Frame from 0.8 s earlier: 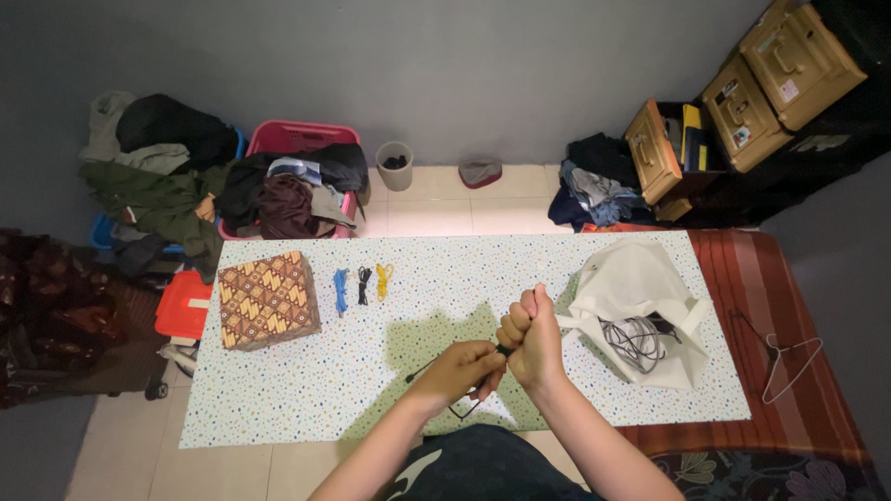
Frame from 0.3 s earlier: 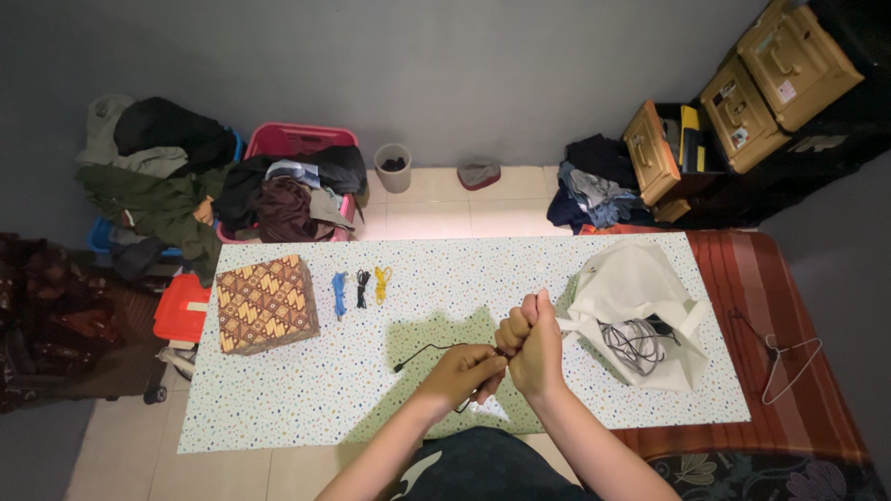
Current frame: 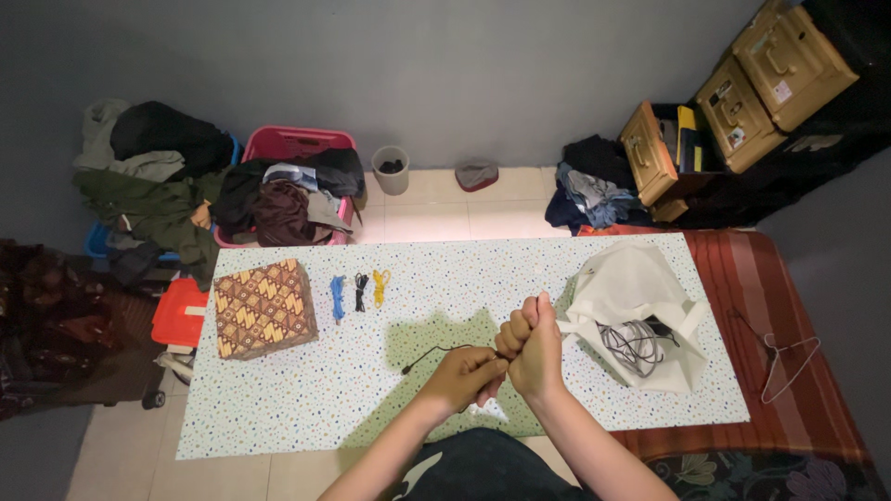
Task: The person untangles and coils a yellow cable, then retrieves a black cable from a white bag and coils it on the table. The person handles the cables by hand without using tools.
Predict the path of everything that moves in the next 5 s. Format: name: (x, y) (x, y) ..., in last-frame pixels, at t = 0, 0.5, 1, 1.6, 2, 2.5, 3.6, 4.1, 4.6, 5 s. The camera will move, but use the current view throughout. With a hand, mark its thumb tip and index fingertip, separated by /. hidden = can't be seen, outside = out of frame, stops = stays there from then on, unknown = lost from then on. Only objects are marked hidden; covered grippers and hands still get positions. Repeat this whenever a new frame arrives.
black cable: (504, 359) (505, 356) (497, 351) (494, 353) (494, 339) (487, 348) (467, 349) (461, 355) (469, 352) (470, 345)
left hand: (504, 364)/(495, 387) (502, 362)/(500, 370) (500, 362)/(497, 363) (500, 374)/(484, 365) (487, 357)/(488, 346) (489, 358)/(485, 353) (468, 355)/(477, 345) (470, 363)/(473, 358) (460, 359)/(456, 352) (456, 350)/(452, 345)
right hand: (548, 292)/(534, 325) (550, 294)/(535, 325) (543, 298)/(525, 329) (541, 309)/(522, 337) (540, 311)/(511, 327) (529, 308)/(523, 326) (455, 364)/(456, 329) (454, 366)/(471, 354) (459, 372)/(471, 348) (468, 356)/(486, 353)

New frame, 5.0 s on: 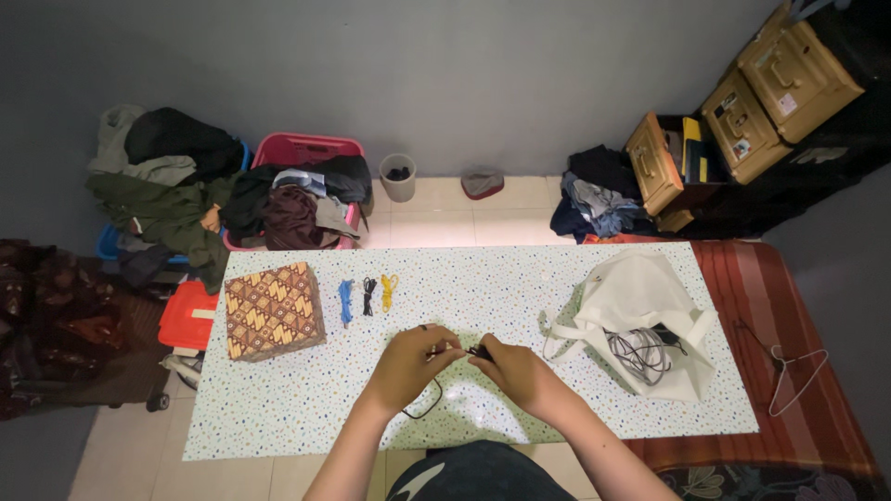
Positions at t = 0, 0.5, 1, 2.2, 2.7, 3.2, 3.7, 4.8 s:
black cable: (475, 351) (475, 347) (482, 336) (501, 350) (500, 350) (515, 340) (520, 344) (512, 349)
left hand: (460, 355)/(457, 350) (469, 347)/(453, 339) (469, 335)/(461, 327) (495, 372)/(506, 346) (495, 376)/(504, 356) (496, 382)/(508, 360) (494, 380)/(496, 369) (497, 372)/(481, 366)
right hand: (472, 362)/(490, 358) (480, 354)/(486, 361) (489, 343)/(488, 356) (504, 323)/(498, 345) (507, 326)/(495, 350) (535, 311)/(512, 333) (549, 303)/(531, 323) (549, 313)/(525, 330)

